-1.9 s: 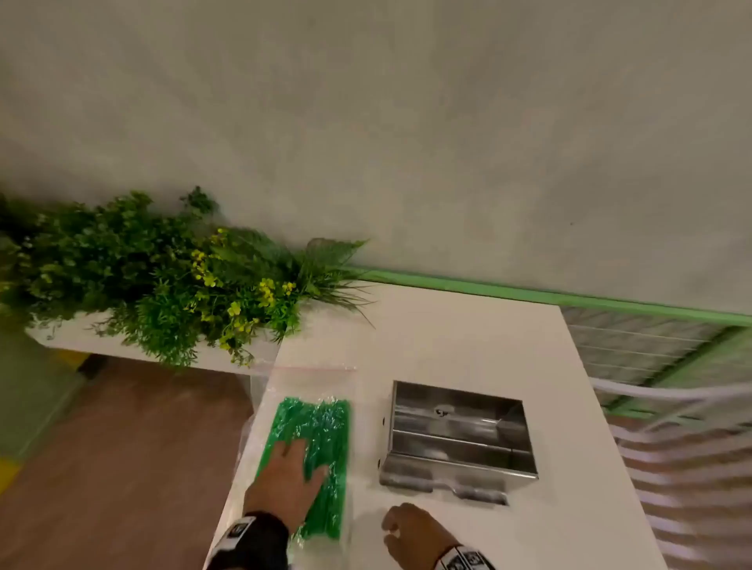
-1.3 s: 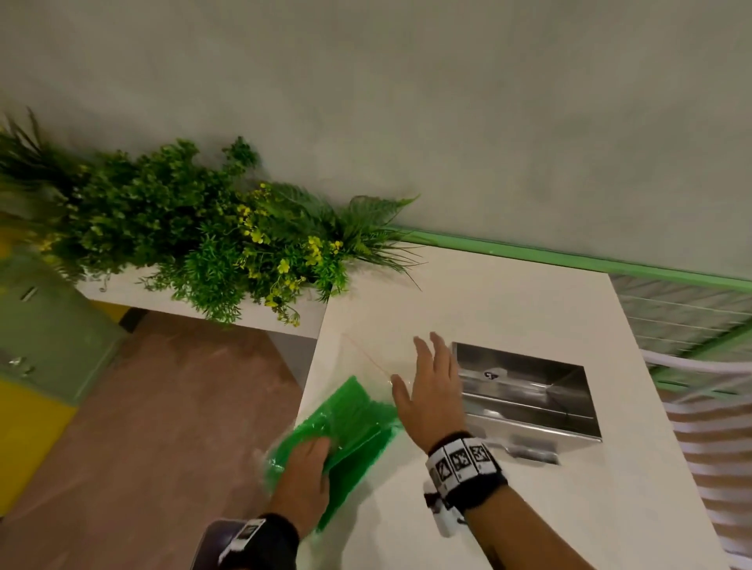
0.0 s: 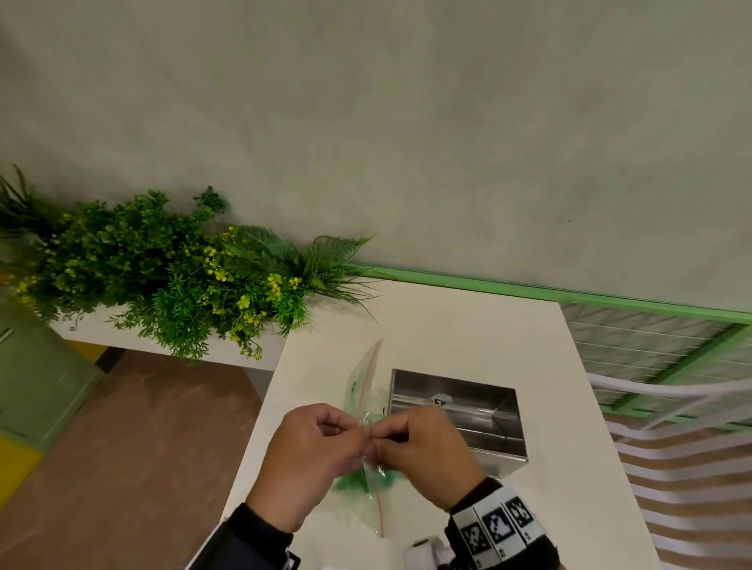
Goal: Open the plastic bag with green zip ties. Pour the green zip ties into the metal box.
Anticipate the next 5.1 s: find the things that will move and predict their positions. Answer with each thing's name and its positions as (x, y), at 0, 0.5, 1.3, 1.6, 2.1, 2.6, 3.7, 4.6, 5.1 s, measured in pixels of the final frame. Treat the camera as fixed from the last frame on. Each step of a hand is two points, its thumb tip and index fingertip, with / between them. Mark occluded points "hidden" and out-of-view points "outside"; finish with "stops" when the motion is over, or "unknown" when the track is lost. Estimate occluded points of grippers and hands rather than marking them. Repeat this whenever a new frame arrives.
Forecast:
clear plastic zip bag: (369, 447) (358, 449) (351, 450) (352, 449) (341, 459) (353, 433) (363, 473) (353, 484) (334, 474)
bunch of green zip ties: (364, 475) (362, 481) (347, 485) (361, 459) (345, 474) (357, 465) (363, 465) (371, 464) (342, 429)
left hand: (368, 439)/(359, 437) (350, 428)/(359, 435) (341, 433)/(349, 444) (271, 412)/(269, 423) (322, 448)/(290, 450) (261, 411)/(278, 402) (373, 507)/(362, 451) (378, 530)/(359, 448) (349, 491)/(342, 458)
right hand: (368, 448)/(358, 440) (353, 445)/(363, 436) (365, 444)/(361, 440) (423, 397)/(426, 402) (366, 436)/(382, 448) (390, 398)/(388, 409) (373, 488)/(360, 485) (361, 529)/(362, 489) (344, 486)/(350, 461)

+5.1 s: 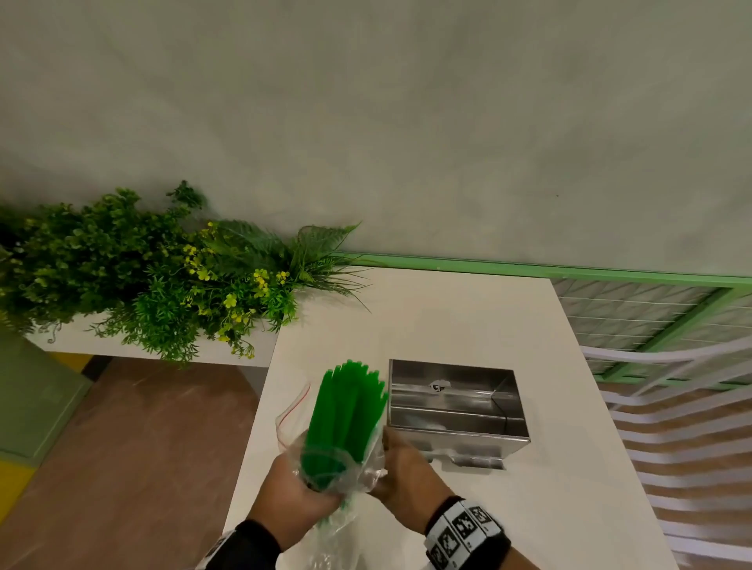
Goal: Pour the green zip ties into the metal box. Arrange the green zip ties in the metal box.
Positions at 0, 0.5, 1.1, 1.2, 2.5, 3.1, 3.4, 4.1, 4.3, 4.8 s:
clear plastic zip bag: (338, 472) hidden hidden hidden hidden hidden hidden (343, 373) stops
bunch of green zip ties: (343, 425) hidden hidden hidden hidden hidden (438, 396) stops

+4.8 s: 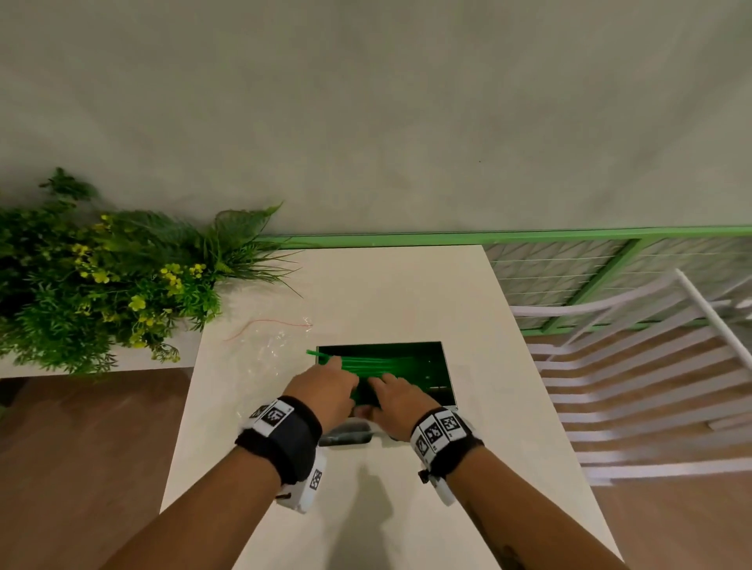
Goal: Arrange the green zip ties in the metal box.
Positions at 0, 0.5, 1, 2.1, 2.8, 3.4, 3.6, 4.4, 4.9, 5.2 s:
bunch of green zip ties: (367, 374) (384, 375) (374, 372) (382, 372) (385, 373) (378, 374) (372, 376) stops
left hand: (349, 401)/(348, 397) (368, 367)/(369, 358) (362, 380)/(371, 357) (371, 385)/(366, 368) (381, 381)/(379, 353) (345, 389)/(346, 374) (325, 391)/(322, 377) (308, 387)/(327, 374) (313, 412)/(321, 394) (307, 430)/(317, 419)
right hand: (355, 408)/(368, 392) (354, 397)/(366, 404) (353, 432)/(362, 411) (349, 413)/(369, 409) (371, 399)/(390, 409) (365, 401)/(382, 411) (363, 399)/(371, 392) (345, 420)/(369, 413) (364, 384)/(361, 375) (376, 395)/(364, 399)

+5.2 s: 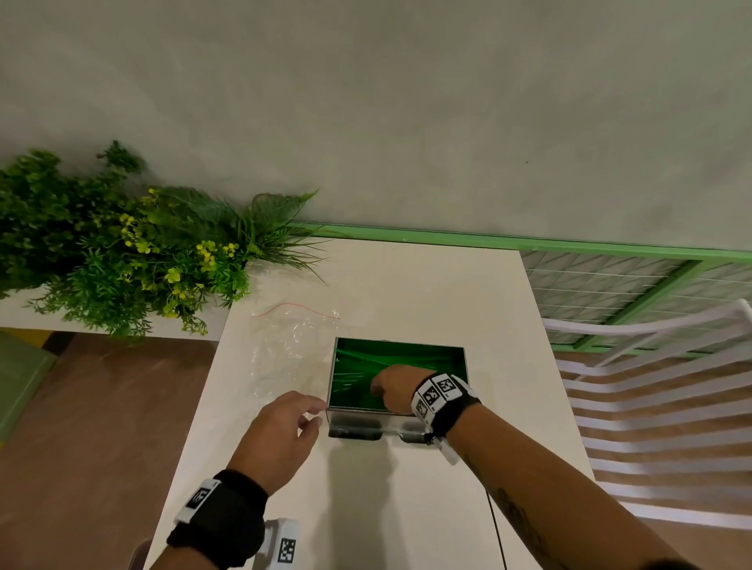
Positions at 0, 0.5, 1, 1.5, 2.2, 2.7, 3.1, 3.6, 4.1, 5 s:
bunch of green zip ties: (388, 373) (387, 373) (387, 373) (398, 369) (397, 377) (403, 370) (408, 372) (416, 371) (416, 370) (407, 371)
left hand: (317, 420)/(328, 410) (317, 433)/(330, 428) (333, 419)/(345, 420) (366, 374)/(375, 363) (362, 369)/(368, 365) (371, 378)/(368, 371) (381, 385)/(391, 380) (384, 385)/(395, 378) (384, 371)/(395, 363) (374, 382)/(383, 386)
right hand: (390, 394)/(378, 396) (393, 398)/(386, 402) (407, 397)/(392, 389) (402, 397)/(395, 397) (422, 393)/(418, 368) (377, 405)/(404, 423) (375, 408)/(401, 419) (382, 404)/(410, 421) (380, 405)/(396, 406) (380, 425)/(409, 403)

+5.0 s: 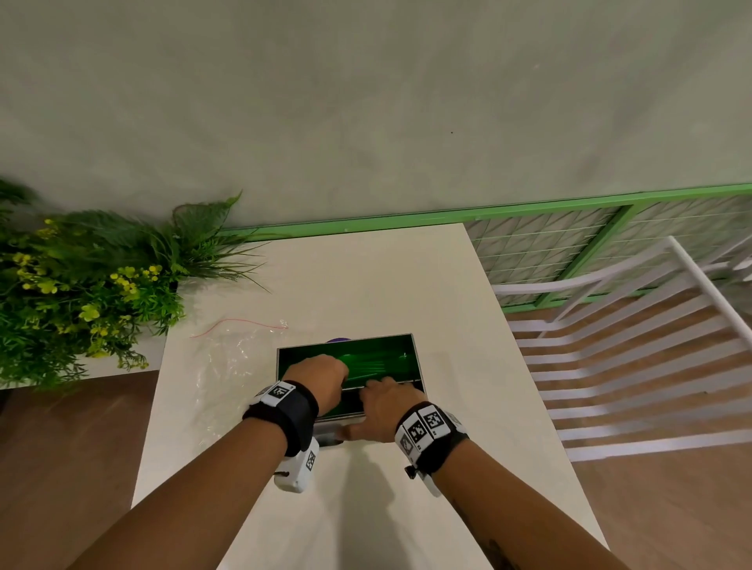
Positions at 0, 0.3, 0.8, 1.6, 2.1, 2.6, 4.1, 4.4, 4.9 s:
left hand: (326, 387)/(337, 388) (328, 384)/(334, 382) (311, 392)/(315, 388) (304, 395)/(314, 379) (356, 406)/(334, 428) (331, 386)/(328, 402) (344, 410)/(330, 417) (352, 413)/(323, 433) (351, 422)/(323, 433)
right hand: (335, 431)/(367, 401) (340, 432)/(363, 397) (348, 427)/(381, 409) (348, 436)/(380, 417) (349, 429)/(379, 418) (365, 382)/(372, 366) (377, 406)/(383, 403) (374, 411)/(378, 401) (356, 407)/(383, 422)

